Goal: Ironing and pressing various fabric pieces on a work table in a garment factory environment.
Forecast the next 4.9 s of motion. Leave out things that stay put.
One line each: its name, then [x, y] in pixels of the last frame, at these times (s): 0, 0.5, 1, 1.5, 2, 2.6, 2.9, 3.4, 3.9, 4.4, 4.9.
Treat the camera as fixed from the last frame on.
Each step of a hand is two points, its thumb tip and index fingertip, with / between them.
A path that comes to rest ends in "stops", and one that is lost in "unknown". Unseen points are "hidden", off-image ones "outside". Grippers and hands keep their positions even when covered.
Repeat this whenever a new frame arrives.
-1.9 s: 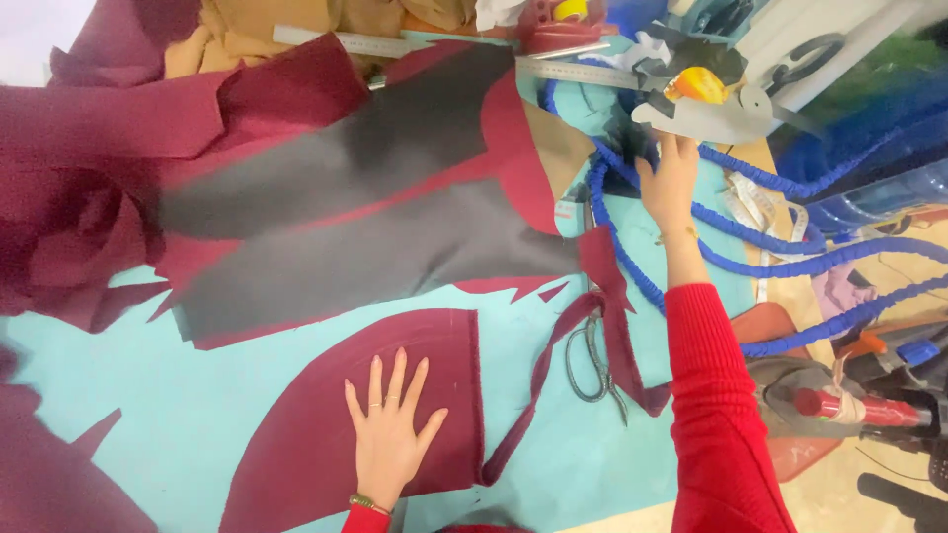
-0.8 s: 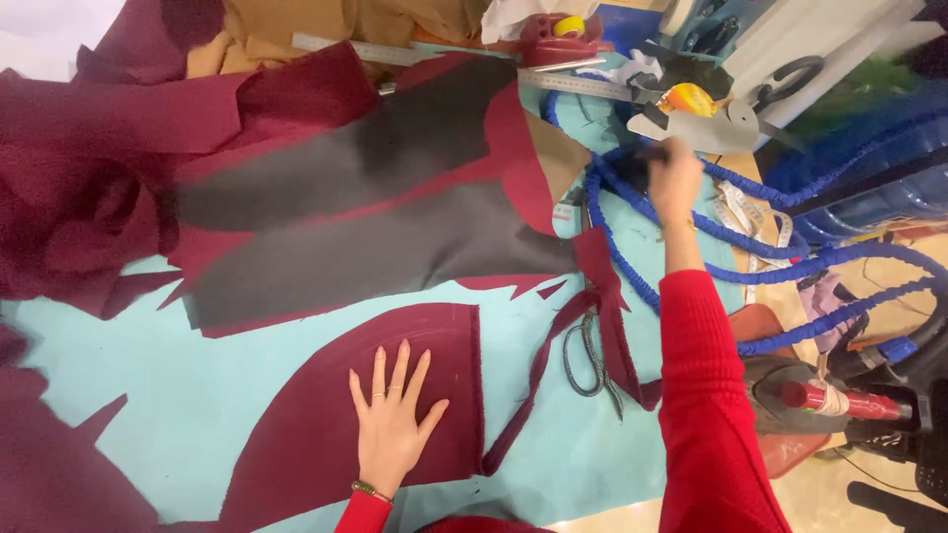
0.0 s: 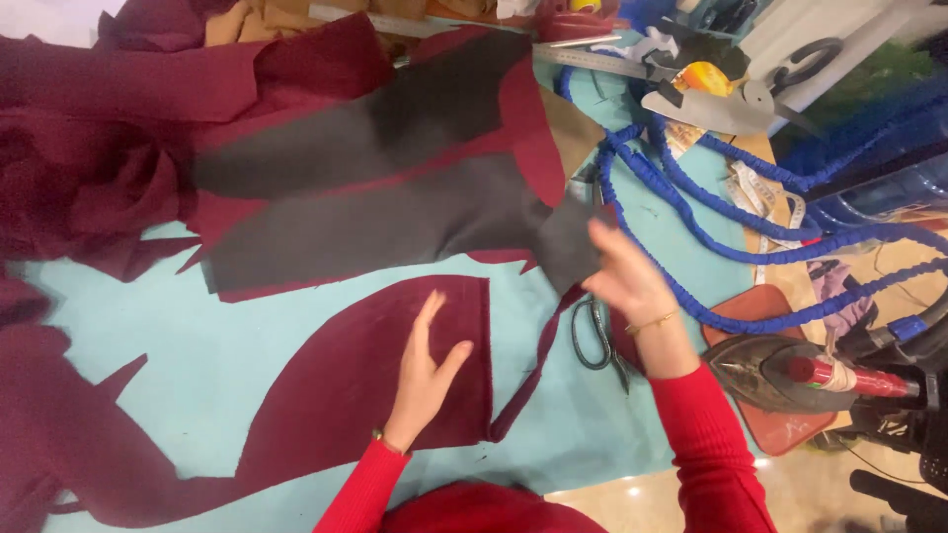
black pentagon-shaped fabric piece: [566, 246] [426, 286] [359, 296] stops
black crescent-shaped fabric piece: hidden hidden hidden hidden hidden [640, 86] [647, 87] [621, 98] [530, 228] [433, 353] [287, 296]
grey curved paper pattern: [711, 110] [711, 110] [720, 94] [696, 122] [700, 138] [700, 138] [700, 138] [700, 138] [700, 138] hidden hidden
left hand: [469, 347]/[432, 295] [401, 296]/[396, 292] [307, 300]/[292, 286] [308, 301]/[293, 287] [308, 302]/[294, 289] [310, 301]/[296, 290] [309, 300]/[296, 289] [307, 305]/[295, 293] [311, 300]/[294, 298] [312, 315]/[295, 303] [2, 521]/outside
right hand: [585, 223]/[577, 225] [576, 205]/[572, 192] [675, 123]/[691, 74] [676, 161]/[663, 136] [660, 91]/[676, 73] [641, 95]/[641, 89] [658, 93]/[655, 90] [648, 101]/[640, 99] [574, 209]/[558, 208] [456, 324]/[451, 314] [304, 297]/[302, 257]

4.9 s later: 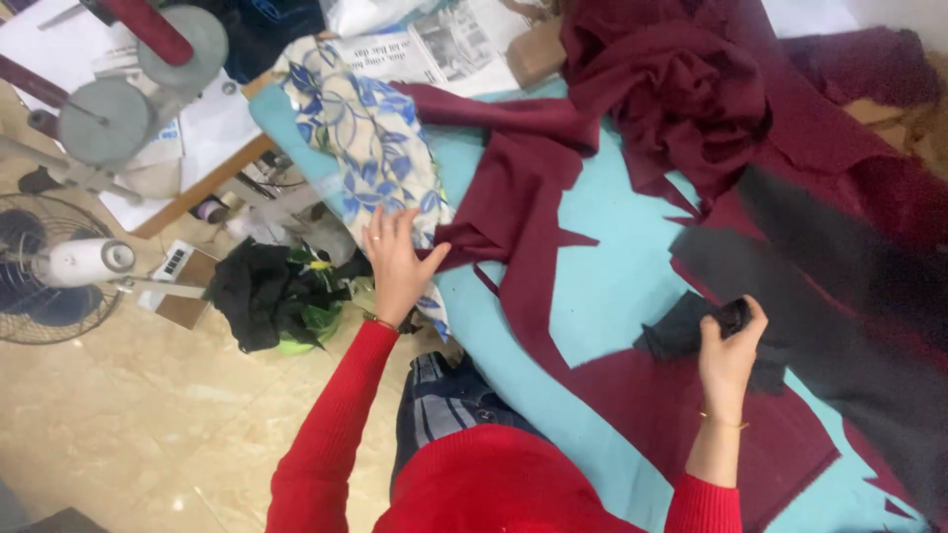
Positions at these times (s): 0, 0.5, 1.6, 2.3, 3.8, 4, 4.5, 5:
black crescent-shaped fabric piece: [730, 317] [682, 323] [683, 322] [673, 328] stops
long maroon fabric piece: [515, 222] [515, 222] [515, 222] [521, 197] [551, 209] [535, 186] [477, 171] [447, 169]
maroon fabric offcut: [496, 114] [510, 117] hidden [308, 91] stops
left hand: [451, 246]/[423, 216] [471, 127]/[472, 100] unknown
right hand: [710, 318]/[746, 298] [654, 311]/[664, 300] [626, 319]/[636, 305] [484, 229]/[469, 201] [582, 252]/[592, 236] [562, 258]/[573, 239] [537, 289]/[539, 268] [525, 311]/[527, 288]

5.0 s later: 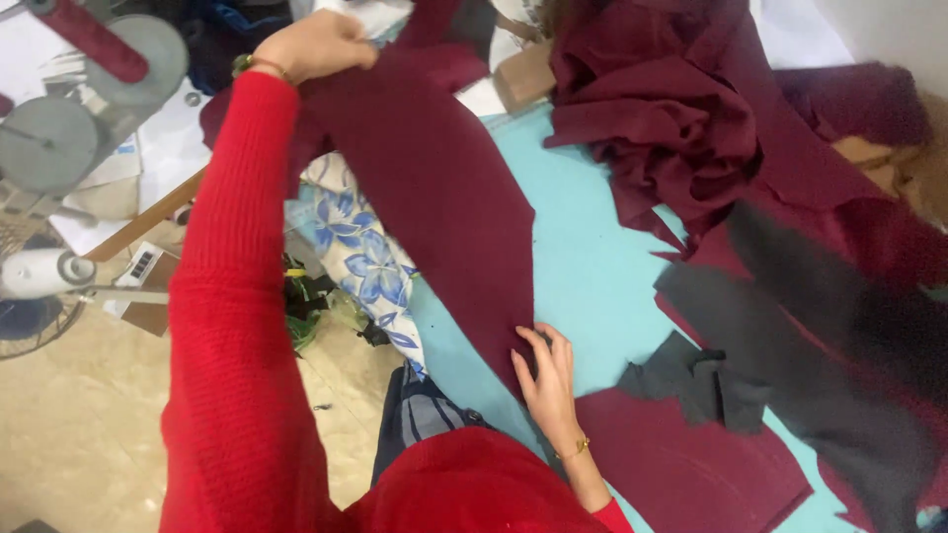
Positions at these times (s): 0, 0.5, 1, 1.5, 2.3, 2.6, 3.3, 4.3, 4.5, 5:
black pentagon-shaped fabric piece: [736, 397] [736, 397] [736, 397] [736, 397] [736, 397] [736, 397] [784, 522] outside stops
black crescent-shaped fabric piece: [664, 373] [664, 373] [664, 373] [664, 373] [664, 373] [664, 373] [663, 336] [644, 343] [674, 388] [739, 433]
small black fabric scrap: hidden hidden hidden hidden hidden hidden [741, 405] [845, 392] stops
long maroon fabric piece: [437, 200] [450, 206] [454, 218] [456, 184] [474, 198] stops
left hand: [370, 63]/[350, 67] [428, 108]/[407, 71] [473, 139]/[446, 114] [445, 112]/[449, 36] [535, 378]/[557, 358] [625, 409]/[647, 377] [652, 318]/[641, 316] [624, 361]/[622, 333] [666, 391]/[664, 361] [715, 447]/[726, 403]
right hand: [516, 355]/[518, 330] [516, 348]/[518, 326] [519, 347]/[520, 328] [521, 354]/[525, 332] outside [701, 440]/[736, 433] [827, 531]/outside [799, 400]/[889, 402] [779, 437]/[793, 430] [740, 465]/[746, 458]

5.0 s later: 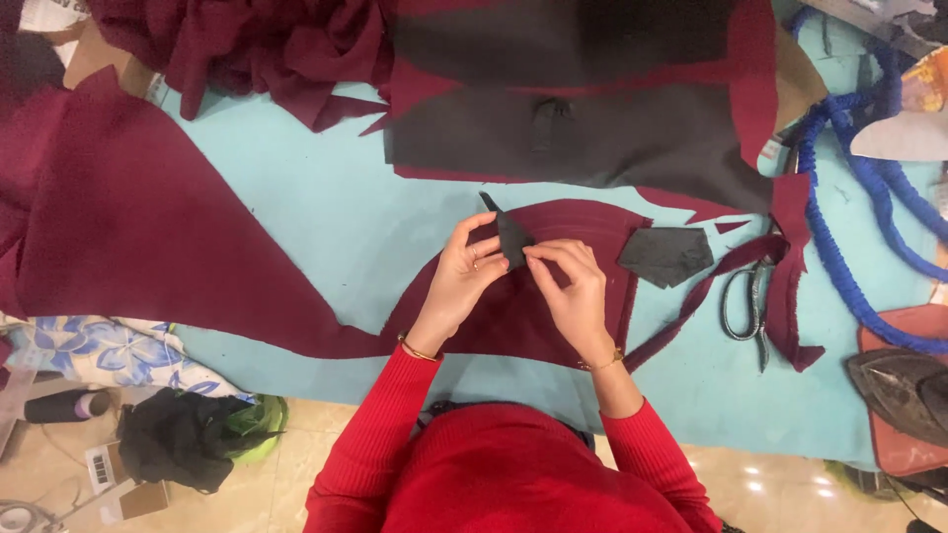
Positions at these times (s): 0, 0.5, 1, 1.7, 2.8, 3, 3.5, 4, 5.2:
black crescent-shaped fabric piece: [508, 235] [512, 234] [528, 240] [535, 238] [527, 265] [524, 267] [534, 267] [546, 254] [525, 252]
left hand: [506, 262]/[495, 216] [510, 270]/[497, 219] [519, 268]/[511, 232] [530, 264]/[528, 256] [427, 297]/[420, 289] [417, 299]/[412, 285] [488, 259]/[477, 250] [499, 240]/[490, 235] [447, 292]/[431, 276]
right hand: [528, 260]/[525, 253] [527, 269]/[528, 265] [531, 274]/[527, 266] [530, 273]/[532, 267] [626, 308]/[622, 311] [639, 309]/[637, 321] [584, 261]/[593, 256] [600, 252]/[608, 254] [636, 280]/[652, 262]

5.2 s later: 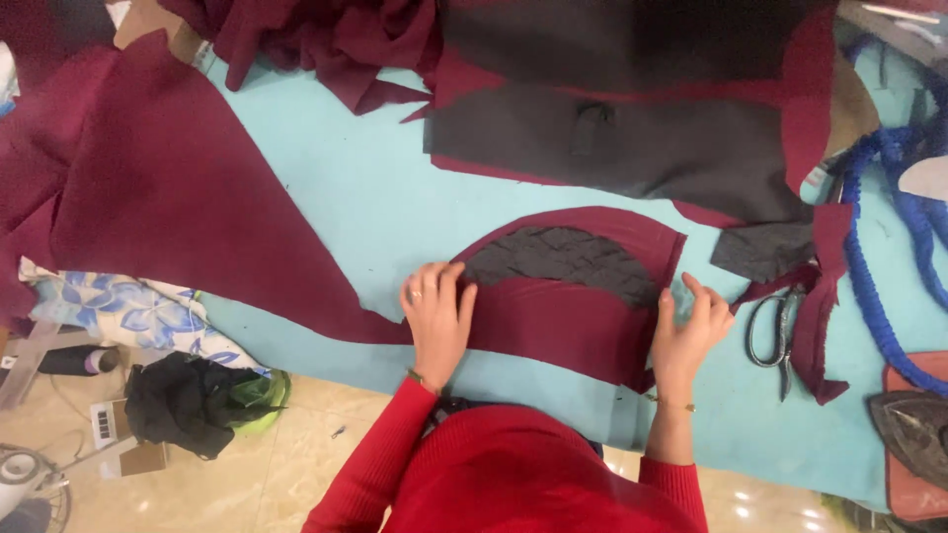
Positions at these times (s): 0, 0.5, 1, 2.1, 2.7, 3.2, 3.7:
black crescent-shaped fabric piece: [560, 255] [561, 252] [561, 253] [548, 248] [543, 245] [561, 254] [561, 254]
left hand: [476, 287]/[462, 269] [484, 258]/[472, 262] [479, 256]/[464, 250] [585, 320]/[584, 267] [547, 312]/[527, 280] [549, 310]/[529, 273] [564, 309]/[561, 255]
right hand: [667, 294]/[686, 278] [647, 280]/[657, 278] [653, 288]/[659, 290] [597, 295]/[622, 265] [529, 244]/[538, 249] [753, 352]/[752, 386] [602, 307]/[628, 270]

